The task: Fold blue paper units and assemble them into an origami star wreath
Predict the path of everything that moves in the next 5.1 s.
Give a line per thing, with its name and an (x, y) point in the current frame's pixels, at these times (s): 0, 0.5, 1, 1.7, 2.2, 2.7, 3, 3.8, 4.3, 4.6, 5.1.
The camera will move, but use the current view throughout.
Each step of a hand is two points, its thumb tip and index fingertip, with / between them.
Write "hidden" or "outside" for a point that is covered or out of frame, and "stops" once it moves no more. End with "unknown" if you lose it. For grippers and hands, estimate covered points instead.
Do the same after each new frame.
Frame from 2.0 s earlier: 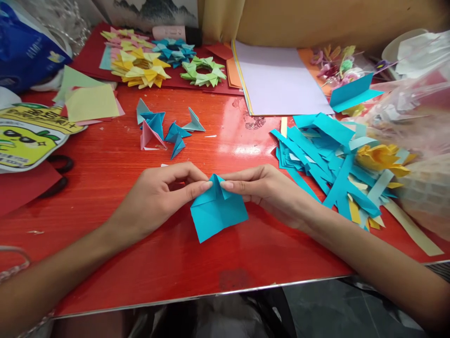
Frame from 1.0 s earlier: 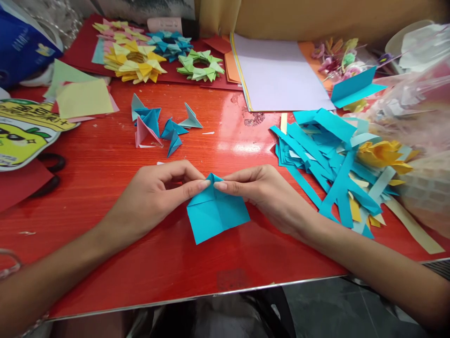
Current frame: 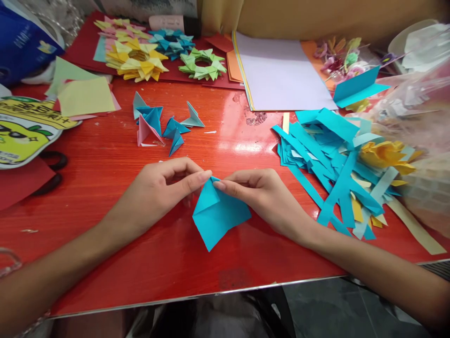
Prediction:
blue origami paper: (219, 212) (215, 154) (223, 169) (220, 188) (222, 193) (219, 198) (220, 198) (220, 207) (214, 152) (229, 174) (221, 163)
left hand: (213, 177)/(207, 191) (193, 154)/(188, 161) (215, 185)/(209, 186) (207, 174)/(201, 192) (211, 179)/(200, 200) (211, 179)/(210, 196) (210, 181)/(208, 196) (214, 181)/(207, 196) (193, 152)/(189, 163) (209, 173)/(200, 180) (211, 174)/(204, 176)
right hand: (216, 183)/(228, 205) (231, 153)/(226, 159) (220, 178)/(221, 160) (235, 173)/(214, 164) (229, 165)/(221, 155) (222, 175)/(206, 173) (221, 178)/(207, 178) (215, 190)/(211, 196) (231, 153)/(225, 164) (214, 187)/(221, 195) (213, 189)/(212, 185)

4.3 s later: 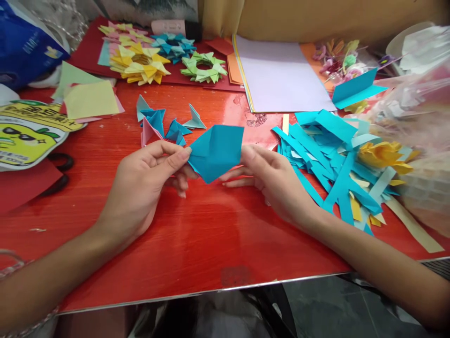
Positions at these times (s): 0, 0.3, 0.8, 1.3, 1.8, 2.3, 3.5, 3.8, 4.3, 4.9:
blue origami paper: (217, 153) (231, 174) (223, 164) (218, 167) (218, 174) (219, 190) (224, 185) (224, 187) (223, 189) (228, 187)
left hand: (196, 154)/(192, 164) (212, 173)/(203, 180) (213, 174)/(206, 176) (219, 184)/(212, 180) (213, 179)/(207, 186) (209, 176)/(208, 168) (209, 177)/(213, 161) (206, 173)/(210, 163) (207, 173)/(212, 172) (209, 168)/(214, 181)
right hand: (233, 154)/(227, 164) (216, 186)/(223, 195) (215, 189)/(214, 185) (218, 179)/(219, 182) (220, 175)/(226, 188) (224, 172)/(220, 177) (235, 164)/(229, 160) (235, 166)/(229, 164) (236, 169)/(224, 169) (228, 172)/(229, 161)

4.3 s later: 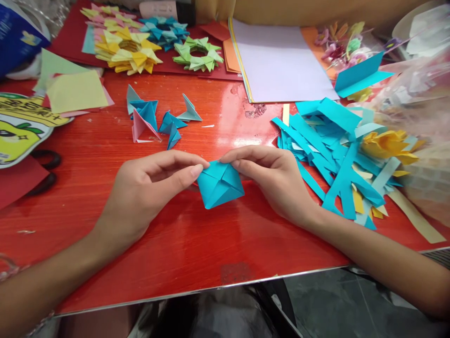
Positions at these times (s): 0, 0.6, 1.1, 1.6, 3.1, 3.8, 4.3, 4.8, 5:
blue origami paper: (220, 184) (225, 182) (222, 190) (216, 170) (211, 172) (210, 168) (212, 164) (208, 188) (214, 176)
left hand: (203, 168)/(208, 167) (205, 162)/(211, 176) (209, 173)/(209, 181) (210, 174)/(206, 166) (210, 175)/(202, 153) (191, 158)/(194, 167) (214, 178)/(209, 155) (202, 162)/(205, 173) (205, 162)/(208, 167)
right hand: (234, 163)/(221, 163) (225, 167)/(227, 154) (217, 176)/(216, 158) (222, 164)/(221, 174) (219, 172)/(212, 178) (229, 168)/(220, 167) (229, 159)/(219, 156) (214, 179)/(216, 183) (220, 168)/(221, 175)

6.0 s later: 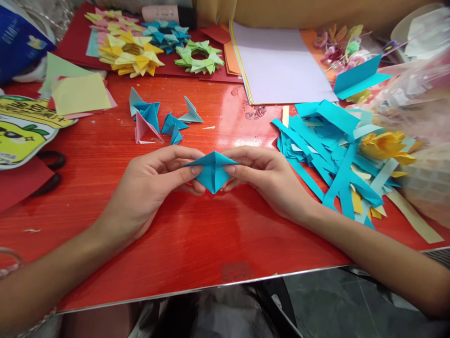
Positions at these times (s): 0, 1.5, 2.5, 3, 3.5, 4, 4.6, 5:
blue origami paper: (214, 172) (215, 174) (207, 193) (213, 179) (211, 170) (215, 166) stops
left hand: (205, 167)/(207, 157) (215, 180)/(215, 162) (214, 179)/(209, 186) (213, 180)/(198, 193) (207, 176)/(204, 181) (205, 171)/(213, 158) (205, 170)/(212, 150) (205, 169)/(208, 149)
right hand: (226, 168)/(215, 160) (219, 173)/(224, 171) (213, 187)/(213, 191) (217, 175)/(221, 189) (221, 173)/(214, 176) (226, 165)/(220, 159) (230, 160)/(224, 152) (231, 160)/(227, 152)

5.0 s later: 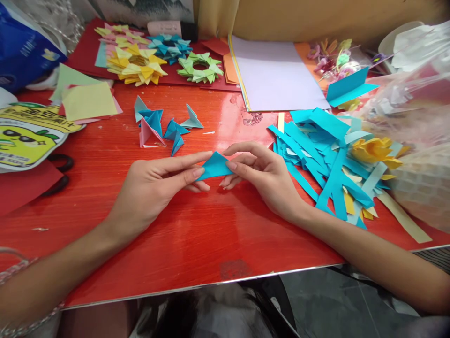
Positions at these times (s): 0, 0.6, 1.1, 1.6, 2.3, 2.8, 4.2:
blue origami paper: (216, 167) (215, 167) (215, 168) (215, 174) (214, 177) (207, 171) (205, 173)
left hand: (206, 171)/(209, 153) (204, 173)/(213, 165) (208, 172)/(210, 172) (214, 182)/(205, 174) (214, 184)/(206, 188) (215, 181)/(211, 182) (213, 179)/(213, 165)
right hand: (229, 163)/(226, 156) (228, 166)/(224, 165) (227, 169)/(221, 169) (220, 175)/(223, 165) (215, 181)/(224, 184) (213, 189)/(213, 195) (210, 189)/(207, 178)

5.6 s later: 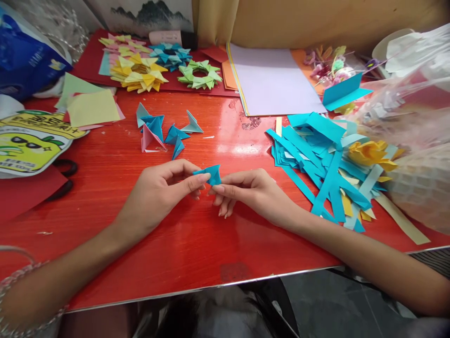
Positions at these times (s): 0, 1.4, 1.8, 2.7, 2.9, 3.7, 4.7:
blue origami paper: (210, 176) (216, 180) (216, 183) (206, 184) (206, 189) (204, 175) (190, 169)
pale blue folded paper unit: (192, 125) (192, 125) (192, 125) (192, 125) (192, 125) (192, 125) (203, 126)
left hand: (211, 177)/(203, 187) (208, 182)/(205, 181) (205, 180)/(206, 187) (213, 178)/(205, 186) (216, 186)/(208, 194) (213, 180)/(207, 189) (201, 167)/(192, 180)
right hand: (212, 189)/(214, 202) (220, 191)/(206, 197) (217, 192)/(213, 205) (207, 201)/(215, 211) (213, 187)/(213, 191) (212, 188)/(216, 195) (203, 136)/(193, 116)

